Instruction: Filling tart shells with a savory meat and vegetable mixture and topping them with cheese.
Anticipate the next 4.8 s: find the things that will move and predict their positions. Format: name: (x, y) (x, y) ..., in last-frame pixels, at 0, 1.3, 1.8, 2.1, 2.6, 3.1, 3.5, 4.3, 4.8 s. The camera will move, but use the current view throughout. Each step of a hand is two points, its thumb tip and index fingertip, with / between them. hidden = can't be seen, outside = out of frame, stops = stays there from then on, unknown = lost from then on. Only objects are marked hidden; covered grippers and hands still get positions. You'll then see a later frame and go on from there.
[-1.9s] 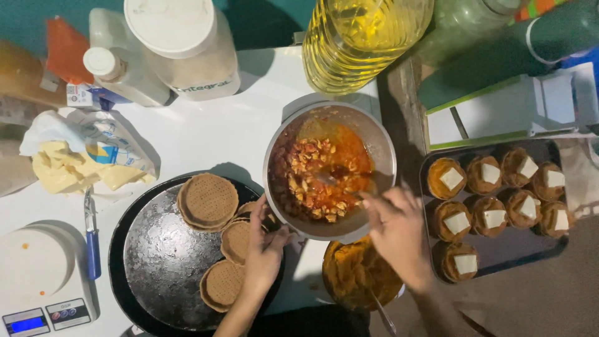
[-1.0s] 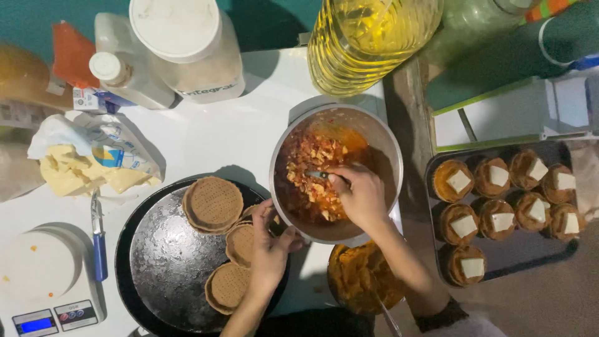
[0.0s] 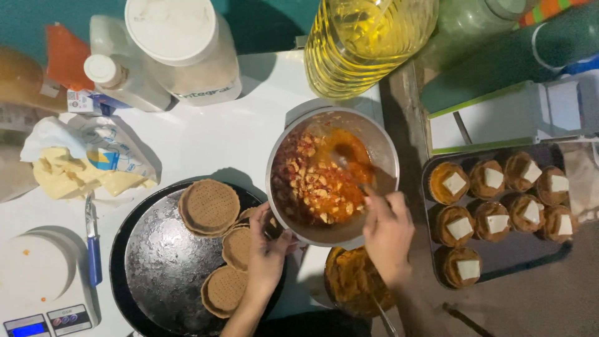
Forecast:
metal spoon with dark handle: (356, 178) (365, 188) (333, 224) (378, 194) (321, 217) (333, 217) (338, 201) (362, 189) (370, 180)
left hand: (287, 232)/(270, 201) (285, 228)/(268, 203) (286, 229)/(268, 202) (287, 230)/(272, 203) (287, 228)/(270, 202) (288, 234)/(269, 205) (287, 235)/(268, 206) (289, 161)/(273, 152) (286, 163)/(266, 141)
right hand: (364, 208)/(361, 195) (376, 219)/(371, 203) (347, 244)/(340, 226) (387, 222)/(386, 200) (334, 230)/(331, 217) (349, 242)/(344, 223) (358, 226)/(356, 209) (381, 210)/(378, 209) (388, 202)/(380, 198)

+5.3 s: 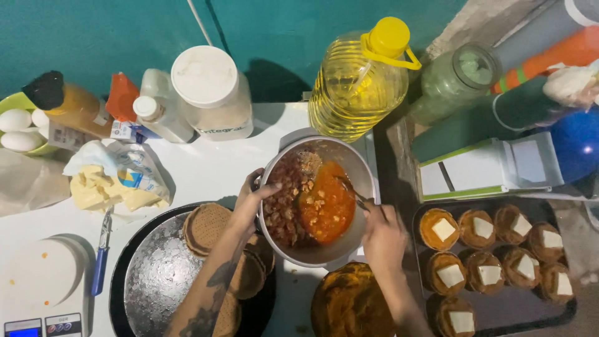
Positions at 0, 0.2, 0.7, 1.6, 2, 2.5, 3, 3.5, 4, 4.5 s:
metal spoon with dark handle: (358, 197) (333, 225) (319, 246) (330, 202) (337, 207) (360, 213) (357, 219) stops
left hand: (279, 187)/(261, 172) (279, 183)/(260, 172) (278, 182)/(261, 171) (276, 176)/(261, 171) (273, 174)/(260, 171) (271, 167)/(265, 172) (264, 165)/(267, 169) (265, 164)/(267, 167) (249, 161)/(252, 167) (157, 237)/(180, 209)
right hand: (370, 218)/(370, 207) (348, 241)/(348, 230) (326, 264)/(327, 251) (344, 219)/(346, 215) (353, 226)/(356, 223) (374, 232)/(377, 226) (357, 228)/(379, 223) (349, 231)/(373, 217) (365, 223)/(392, 212) (418, 250)/(439, 240)

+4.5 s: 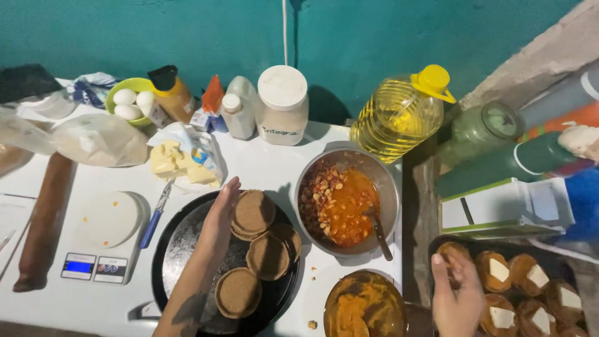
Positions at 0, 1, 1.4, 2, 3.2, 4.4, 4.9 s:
brown tart shell: (253, 213) (253, 213) (253, 213) (253, 213) (193, 241) (194, 226) (194, 226)
brown tart shell: hidden hidden hidden hidden hidden (193, 241) (172, 266)
brown tart shell: hidden hidden hidden hidden (254, 204) (223, 241) (216, 275)
left hand: (225, 189)/(237, 180) (33, 335)/(37, 316) (59, 317)/(67, 298) (118, 306)/(126, 288) (181, 244)/(184, 226) (184, 280)/(180, 211) (171, 274)/(190, 255)
right hand: (430, 258)/(450, 256) (275, 269)/(287, 262) (276, 249)/(286, 253) (273, 253)/(279, 248) (220, 216)/(256, 187) (210, 253)/(229, 222) (206, 273)/(216, 265)

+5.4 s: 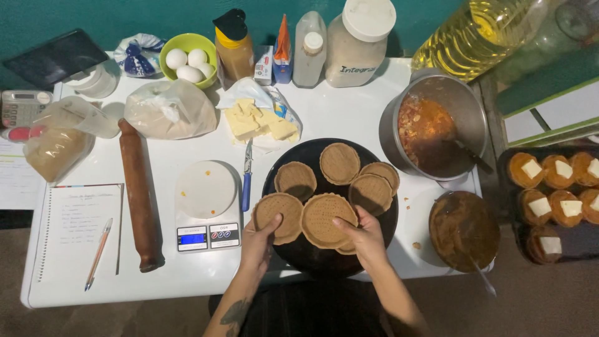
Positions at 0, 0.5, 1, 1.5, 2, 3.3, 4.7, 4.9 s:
brown tart shell: (371, 194) (371, 194) (371, 194) (371, 194) (371, 194) (371, 194) (377, 219) (381, 210)
brown tart shell: (348, 246) (348, 246) (348, 246) (348, 246) (348, 246) (346, 231) (331, 252) (331, 252)
brown tart shell: (278, 218) (247, 220) (207, 188) (207, 182) stops
brown tart shell: (329, 221) (327, 223) (308, 229) (296, 221) (302, 217) stops
left hand: (279, 215)/(272, 203) (247, 218)/(238, 207) (210, 187)/(189, 179) (175, 182)/(156, 174) (109, 213)/(112, 208) (150, 222)/(151, 214) (179, 210)/(179, 201) (174, 209)/(175, 201)
right hand: (336, 219)/(337, 210) (331, 222)/(332, 213) (312, 227)/(317, 218) (295, 216)/(303, 201) (240, 255)/(232, 242) (359, 236)/(374, 224) (389, 229)/(381, 236) (379, 230)/(374, 235)

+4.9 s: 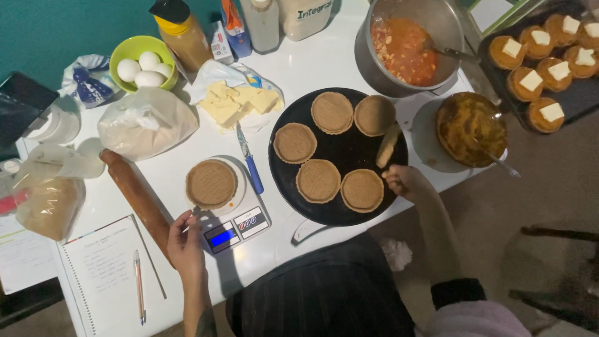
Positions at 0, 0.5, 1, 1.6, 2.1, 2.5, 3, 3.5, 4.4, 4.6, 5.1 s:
brown tart shell: (387, 146) (380, 148) (381, 157) stops
brown tart shell: (374, 115) (374, 115) (380, 118) (361, 131) (307, 199) (273, 205) (272, 206) (271, 207) (275, 210) (278, 211) (281, 218)
left hand: (194, 221)/(191, 213) (189, 224)/(187, 218) (193, 228)/(190, 221) (197, 228)/(195, 220) (282, 194)/(284, 179) (257, 206)/(270, 201) (254, 204)/(271, 202) (252, 206)/(269, 203) (255, 207)/(275, 206) (254, 207)/(273, 205) (258, 215)/(273, 213)
right hand: (392, 167)/(389, 174) (387, 152)/(405, 129) (395, 115)/(404, 111) (368, 130)/(372, 142) (323, 174)/(324, 176) (327, 172)/(337, 174) (343, 183)/(344, 191) (360, 178)/(353, 169) (358, 182)/(351, 184) (358, 184)/(356, 182) (339, 169)/(328, 158)

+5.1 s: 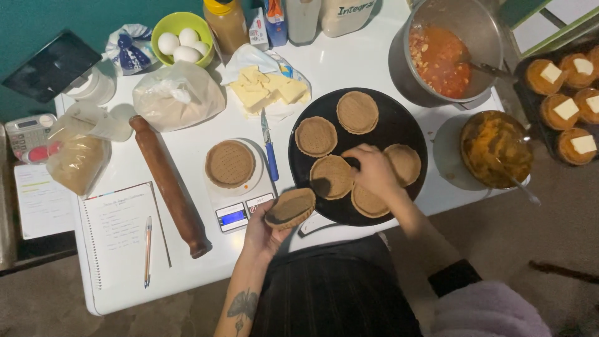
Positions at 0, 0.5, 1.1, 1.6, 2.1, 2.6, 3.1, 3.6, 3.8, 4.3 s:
brown tart shell: (290, 208) (250, 231) (246, 221) (232, 226) (235, 230) (246, 224) (240, 228) (231, 225) (228, 218) (230, 165)
brown tart shell: (358, 112) (358, 112) (358, 112) (358, 112) (358, 112) (358, 112) (349, 119) (313, 135) (309, 137) (354, 124)
brown tart shell: (230, 164) (226, 162) (252, 171) (402, 141) (355, 113) (397, 137) stops
left hand: (269, 201)/(284, 201) (231, 229)/(246, 225) (223, 221)/(239, 214) (211, 225)/(227, 219) (213, 227)/(230, 220) (222, 223)/(238, 217) (216, 227)/(234, 220) (208, 227)/(224, 219) (206, 219)/(218, 205) (217, 166)/(202, 156)
right hand: (355, 168)/(346, 156) (253, 171)/(246, 167) (278, 165)/(272, 160) (395, 153)/(402, 147) (354, 122)/(359, 122) (388, 146)/(394, 137) (358, 127)/(358, 128) (338, 141)/(336, 139) (333, 143)/(330, 141) (353, 142)/(357, 141)

